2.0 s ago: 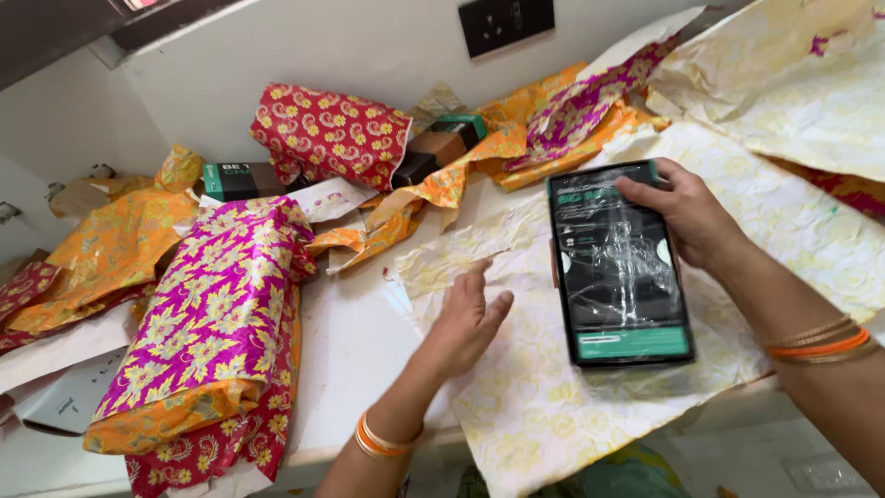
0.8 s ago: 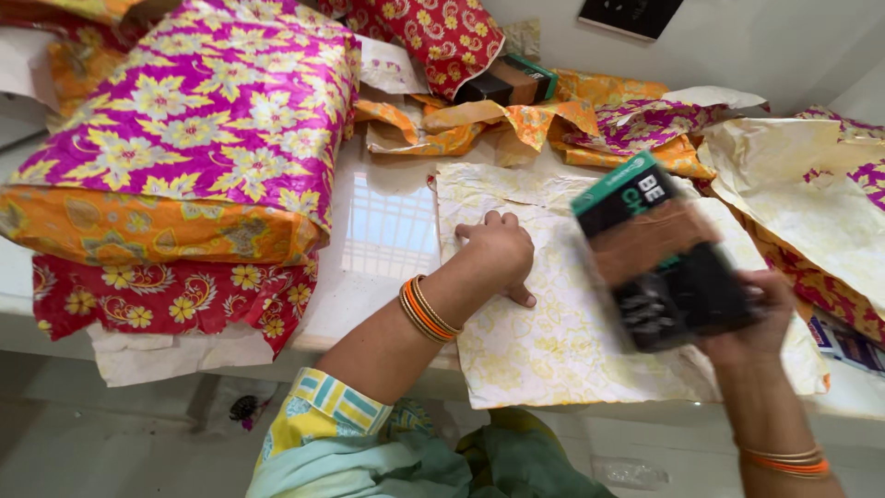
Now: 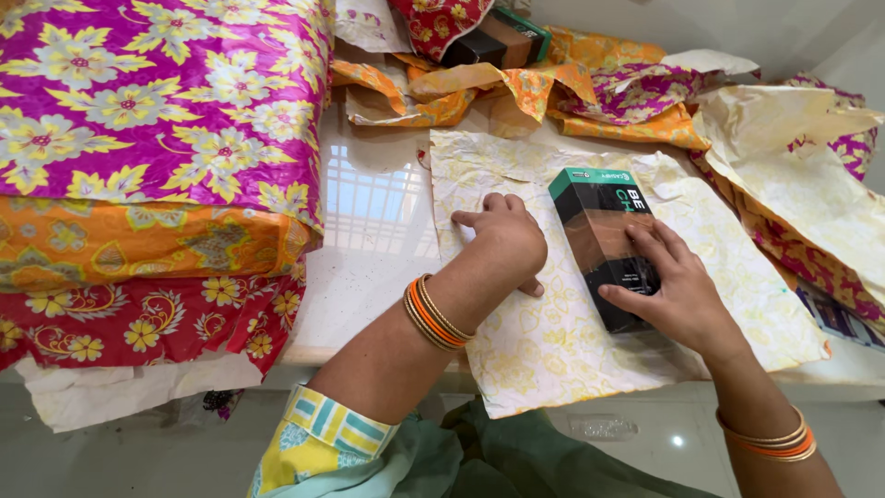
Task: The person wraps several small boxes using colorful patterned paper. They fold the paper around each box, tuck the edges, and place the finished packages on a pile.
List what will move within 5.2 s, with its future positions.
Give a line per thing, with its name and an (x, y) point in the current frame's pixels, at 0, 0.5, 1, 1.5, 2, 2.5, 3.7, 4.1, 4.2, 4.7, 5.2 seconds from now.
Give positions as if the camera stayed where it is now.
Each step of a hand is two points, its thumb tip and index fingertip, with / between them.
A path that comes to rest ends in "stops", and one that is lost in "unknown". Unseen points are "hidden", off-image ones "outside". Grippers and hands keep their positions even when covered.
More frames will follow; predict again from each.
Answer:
orange floral wrapping paper with pale back: (595, 284) (601, 277) (607, 273) (634, 285) (603, 289) (574, 294) (599, 306) (609, 305) (607, 305) (603, 301) (586, 289)
left hand: (541, 301)/(518, 220) (536, 293)/(517, 220) (456, 232)/(427, 187) (480, 181)/(483, 130) (539, 166)/(533, 116) (496, 233)/(516, 160) (609, 287)/(603, 218) (616, 345)/(608, 232) (618, 344)/(604, 236) (632, 300)/(613, 238) (608, 366)/(620, 273)
right hand: (604, 296)/(633, 228) (631, 279)/(652, 232) (730, 258)/(741, 247) (716, 247)/(689, 229) (635, 227)/(625, 208) (573, 270)/(587, 210) (581, 267)/(577, 210) (591, 247)/(583, 210) (599, 246)/(589, 211) (618, 338)/(595, 230) (627, 317)/(608, 224)

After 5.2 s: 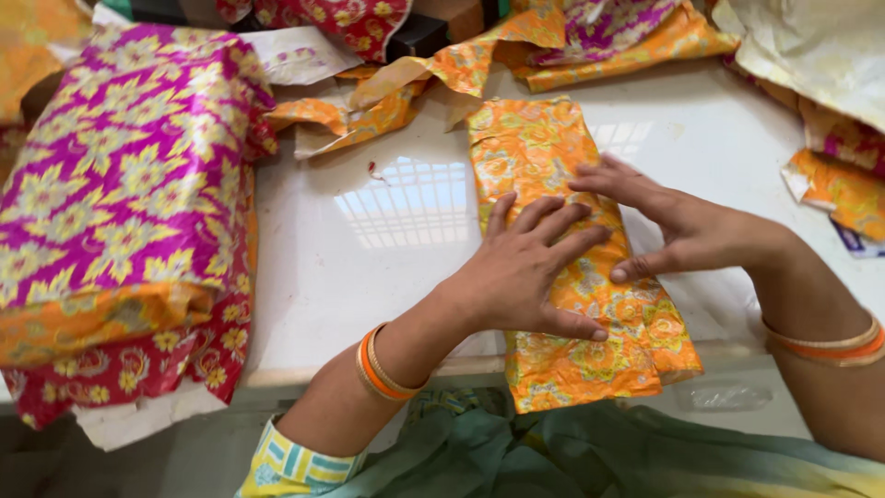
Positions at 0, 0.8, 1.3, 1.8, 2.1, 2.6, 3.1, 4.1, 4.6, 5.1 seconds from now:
orange floral wrapping paper with pale back: (570, 260) (568, 232) (560, 236) (558, 238) (560, 236) (566, 236) (572, 227) (579, 213) stops
left hand: (597, 342)/(603, 234) (601, 321)/(625, 228) (604, 327)/(625, 221) (614, 330)/(610, 214) (609, 313)/(617, 209) (521, 350)/(541, 343) (532, 355)/(552, 338) (573, 313)/(587, 266) (588, 320)/(615, 310) (593, 317)/(617, 312)
right hand: (617, 282)/(576, 184) (687, 310)/(682, 297) (636, 324)/(636, 216) (619, 320)/(607, 255) (602, 316)/(596, 250) (594, 329)/(589, 257) (596, 329)/(592, 254) (595, 316)/(600, 270) (597, 309)/(620, 253) (656, 366)/(675, 320)

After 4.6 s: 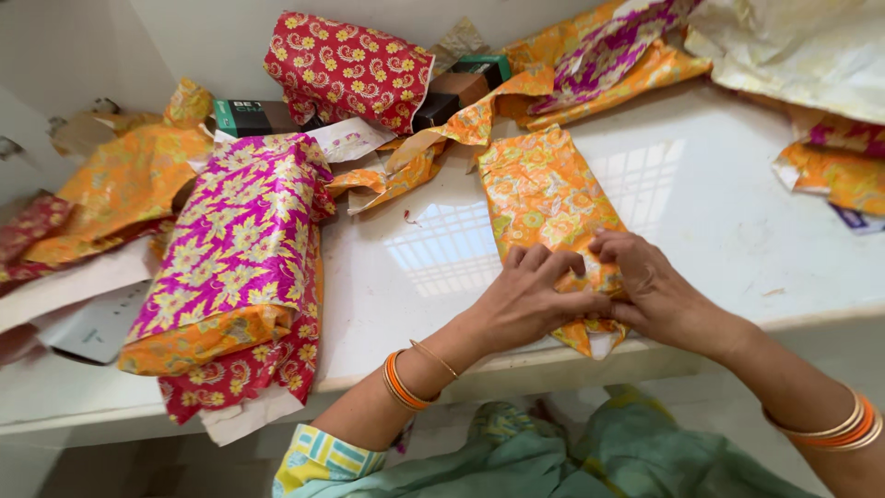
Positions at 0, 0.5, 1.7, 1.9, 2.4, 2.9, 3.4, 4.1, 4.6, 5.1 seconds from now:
orange floral wrapping paper with pale back: (556, 232) (560, 232) (541, 209) (540, 203) (548, 209) (565, 217) (554, 194) (560, 146) (562, 149) (554, 154)
left hand: (582, 315)/(600, 303) (587, 313)/(605, 305) (595, 287)/(611, 247) (598, 290)/(601, 241) (596, 282)/(581, 229) (582, 286)/(503, 206) (583, 291)/(501, 193) (557, 248)/(478, 141) (520, 115)/(510, 92) (534, 92)/(509, 90)
right hand: (596, 308)/(602, 256) (649, 351)/(652, 305) (613, 281)/(609, 269) (614, 273)/(609, 259) (601, 278)/(609, 194) (606, 275)/(635, 210) (596, 287)/(612, 203) (570, 263)/(573, 188) (573, 259)/(562, 201) (566, 264)/(557, 220)

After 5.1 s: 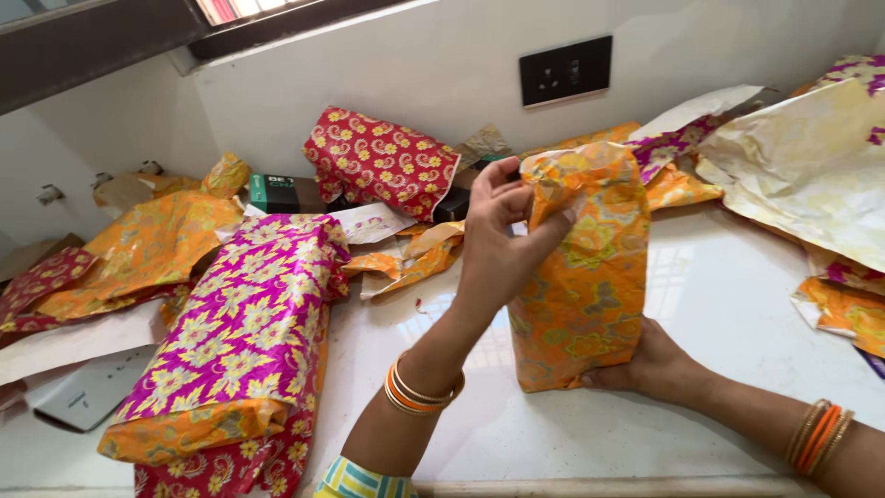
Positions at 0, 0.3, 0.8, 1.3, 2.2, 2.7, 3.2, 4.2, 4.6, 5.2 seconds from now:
orange floral wrapping paper with pale back: (581, 270) (577, 274) (583, 275) (587, 273) (594, 285) (585, 295) (585, 298) (579, 308) (585, 314) (573, 307)
left hand: (570, 216)/(545, 211) (570, 215)/(540, 164) (582, 220)/(568, 200) (587, 214)/(579, 174) (578, 246)/(584, 188) (574, 238)/(582, 238) (604, 226)/(621, 209) (596, 216)/(617, 192) (594, 227)/(616, 190) (549, 248)/(600, 212)
right hand: (586, 380)/(577, 330) (585, 381)/(578, 329) (588, 382)/(580, 337) (592, 380)/(585, 332) (587, 381)/(578, 314) (585, 380)/(580, 305) (587, 384)/(583, 311) (587, 387)/(583, 322) stops

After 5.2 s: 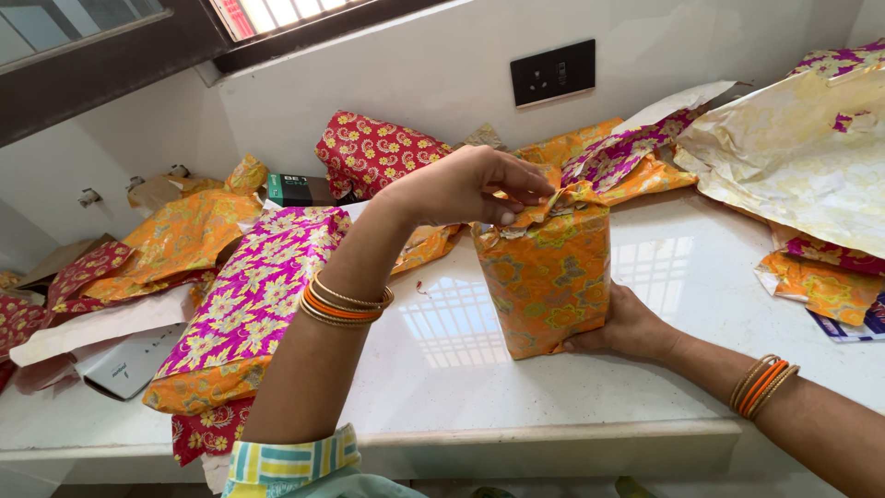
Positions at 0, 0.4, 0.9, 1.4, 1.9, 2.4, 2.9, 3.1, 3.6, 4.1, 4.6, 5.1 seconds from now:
orange floral wrapping paper with pale back: (545, 277) (544, 276) (553, 277) (562, 268) (585, 298) (400, 326) (229, 311) (237, 304) (245, 305) (240, 237) (277, 274) (270, 301)
left hand: (515, 220)/(557, 187) (523, 227)/(556, 189) (533, 215)/(541, 189) (583, 289)/(535, 197) (538, 332)/(538, 290) (313, 433)/(314, 425) (189, 396)/(179, 387) (206, 396)/(196, 378) (242, 395)/(208, 375) (131, 330)/(189, 308) (255, 237)/(273, 239) (259, 249)/(275, 255)
right hand: (567, 347)/(562, 298) (567, 349)/(562, 299) (566, 349)/(561, 292) (567, 354)/(556, 298) (575, 360)/(558, 301) (437, 282)/(433, 251) (271, 255)/(253, 241) (271, 250)/(255, 242) (281, 248)/(269, 239) (278, 230)/(228, 246) (207, 364)/(142, 391) (196, 406)/(168, 394)

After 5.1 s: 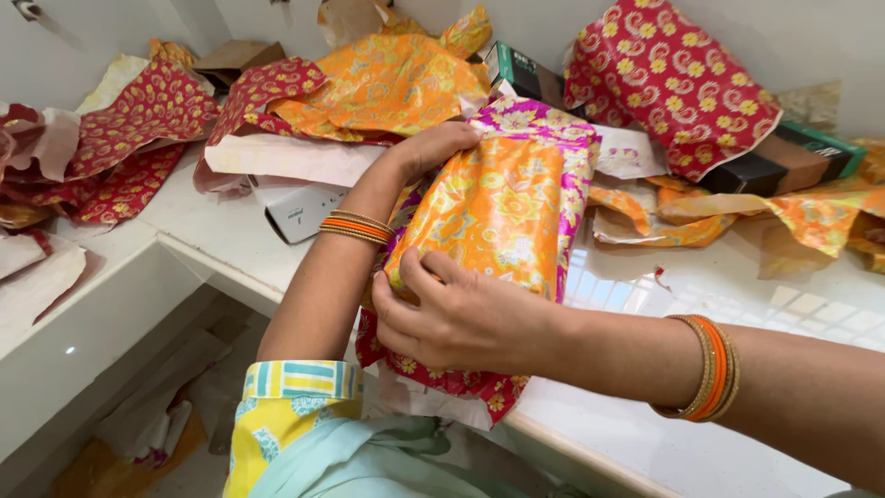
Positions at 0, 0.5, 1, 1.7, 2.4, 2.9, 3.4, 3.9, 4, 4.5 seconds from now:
orange floral wrapping paper with pale back: (487, 214) (487, 212) (481, 223) (484, 220) (456, 233) stops
black and green box with brown tape: (785, 160) (785, 160) (785, 160) (785, 160) (785, 160) (785, 160) (807, 180) outside outside outside
left hand: (479, 137)/(487, 151) (483, 131)/(489, 134) (417, 116)/(417, 112) (446, 320)/(461, 266) (547, 426)/(541, 391) (747, 360)/(770, 304) (739, 345)/(765, 295) (747, 330)/(768, 276) (751, 331)/(770, 272) (841, 402)/(812, 324)
right hand: (418, 329)/(394, 300) (414, 326)/(392, 301) (424, 361)/(385, 337) (519, 343)/(511, 302) (662, 247)/(669, 228) (745, 214)/(752, 186) (707, 211)/(691, 195) (876, 193)/outside outside outside

